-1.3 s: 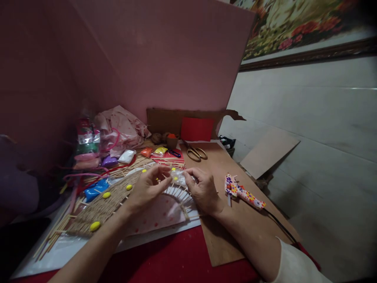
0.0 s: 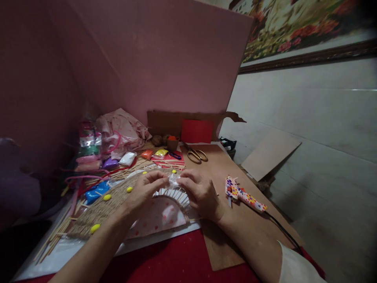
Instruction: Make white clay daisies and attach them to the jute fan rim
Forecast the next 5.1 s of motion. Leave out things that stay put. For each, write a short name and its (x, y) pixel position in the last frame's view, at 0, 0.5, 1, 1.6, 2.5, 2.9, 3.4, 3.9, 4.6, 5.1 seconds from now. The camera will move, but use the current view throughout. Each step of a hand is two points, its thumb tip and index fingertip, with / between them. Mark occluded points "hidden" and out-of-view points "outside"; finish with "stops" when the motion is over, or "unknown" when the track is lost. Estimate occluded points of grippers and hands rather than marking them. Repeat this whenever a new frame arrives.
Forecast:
white clay in clear plastic wrapper: (174, 180) (171, 175) (176, 180) (172, 181) (177, 183) (182, 182) (174, 182) (179, 181) (176, 185) (177, 180)
left hand: (171, 178)/(170, 183) (165, 171)/(166, 175) (171, 178)/(172, 179) (171, 179)/(169, 175) (170, 178)/(164, 168) (173, 180)/(168, 170) (167, 175)/(158, 167) (172, 179)/(169, 186) (176, 183)/(176, 186) (174, 180)/(172, 184)
right hand: (183, 187)/(176, 182) (183, 182)/(178, 180) (180, 179)/(179, 182) (176, 187)/(174, 187) (174, 186)/(178, 173) (181, 181)/(181, 183) (180, 178)/(179, 184) (186, 169)/(183, 183) (177, 187)/(175, 182) (187, 178)/(183, 180)

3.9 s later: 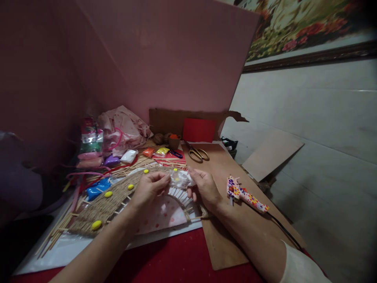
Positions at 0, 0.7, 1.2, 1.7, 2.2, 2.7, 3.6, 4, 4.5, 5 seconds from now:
left hand: (174, 177)/(170, 184) (177, 181)/(177, 184) (175, 178)/(174, 182) (174, 178)/(171, 181) (173, 176)/(171, 179) (171, 177)/(168, 180) (177, 177)/(178, 180) (175, 177)/(176, 178) (179, 179)/(175, 186) (180, 183)/(170, 187)
right hand: (188, 167)/(184, 182) (178, 185)/(177, 181) (189, 177)/(184, 179) (189, 175)/(187, 178) (182, 180)/(182, 178) (193, 169)/(192, 166) (187, 177)/(184, 176) (186, 177)/(183, 175) (179, 182)/(181, 179) (187, 174)/(185, 180)

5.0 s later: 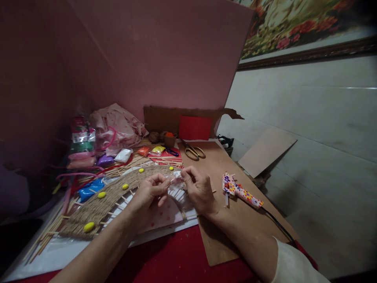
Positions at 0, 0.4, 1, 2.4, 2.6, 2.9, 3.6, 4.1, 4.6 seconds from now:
left hand: (175, 182)/(165, 186) (177, 180)/(167, 185) (175, 181)/(174, 182) (173, 178)/(179, 179) (174, 177)/(178, 179) (173, 177)/(178, 179) (172, 178)/(177, 177) (173, 179)/(176, 180) (170, 176)/(172, 179)
right hand: (183, 172)/(180, 178) (177, 176)/(179, 180) (182, 171)/(181, 178) (176, 180)/(176, 181) (182, 174)/(179, 179) (180, 174)/(181, 175) (188, 167)/(183, 174) (177, 178)/(174, 175) (180, 178)/(174, 178)

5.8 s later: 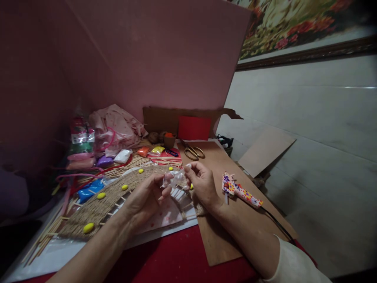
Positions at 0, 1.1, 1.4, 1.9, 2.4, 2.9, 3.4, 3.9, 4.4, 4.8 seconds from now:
white clay in clear plastic wrapper: (176, 179) (176, 173) (180, 176) (176, 175) (176, 174) (175, 172) (179, 173) (177, 169) (175, 169) (173, 167)
left hand: (167, 175)/(173, 178) (177, 188)/(182, 182) (177, 184)/(178, 177) (177, 185)/(181, 180) (175, 185)/(180, 187) (172, 186)/(177, 196) (170, 181)/(179, 178) (172, 184)/(181, 175) (168, 171)/(171, 175) (169, 181)/(170, 173)
right hand: (184, 166)/(186, 171) (178, 174)/(177, 177) (190, 163)/(185, 168) (181, 176)/(174, 169) (182, 173)/(176, 170) (182, 180)/(173, 180) (189, 169)/(182, 167) (186, 172)/(180, 167) (180, 181)/(173, 177) (183, 176)/(181, 174)

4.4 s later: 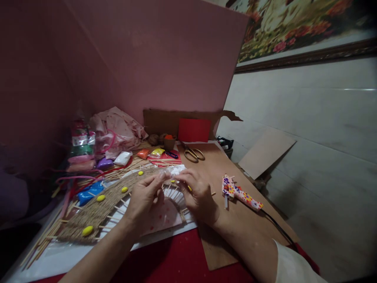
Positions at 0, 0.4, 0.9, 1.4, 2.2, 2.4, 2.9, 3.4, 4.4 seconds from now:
left hand: (168, 173)/(170, 177) (168, 184)/(170, 175) (171, 178)/(174, 180) (169, 177)/(174, 178) (169, 177)/(173, 181) (166, 174)/(170, 176) (167, 175)/(170, 176) (166, 178)/(170, 178) (171, 190)/(180, 198)
right hand: (179, 183)/(172, 179) (183, 178)/(180, 177) (183, 176)/(179, 175) (180, 178)/(176, 180) (179, 180)/(177, 183) (181, 177)/(182, 180) (182, 172)/(185, 162) (187, 165)/(187, 168) (183, 170)/(181, 166)

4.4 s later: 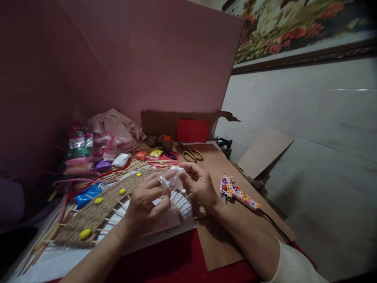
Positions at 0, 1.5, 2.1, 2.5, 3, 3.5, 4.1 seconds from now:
white clay in clear plastic wrapper: (171, 177) (161, 168) (175, 177) stops
left hand: (169, 192)/(178, 199) (155, 175)/(157, 175) (166, 178)/(168, 178) (161, 183)/(164, 180) (160, 179)/(164, 180) (166, 178)/(170, 182) (164, 178)/(166, 182)
right hand: (181, 172)/(179, 168) (192, 161)/(192, 164) (179, 178)/(180, 171) (183, 173)/(180, 173) (187, 171)/(182, 167) (182, 173)/(179, 170) (183, 169)/(182, 170)

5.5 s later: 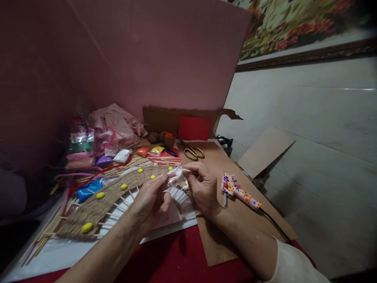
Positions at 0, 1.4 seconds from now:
white clay in clear plastic wrapper: (176, 175) (181, 168)
left hand: (171, 177)/(178, 179) (170, 173)/(170, 165)
right hand: (185, 172)/(182, 171) (190, 169)/(191, 161)

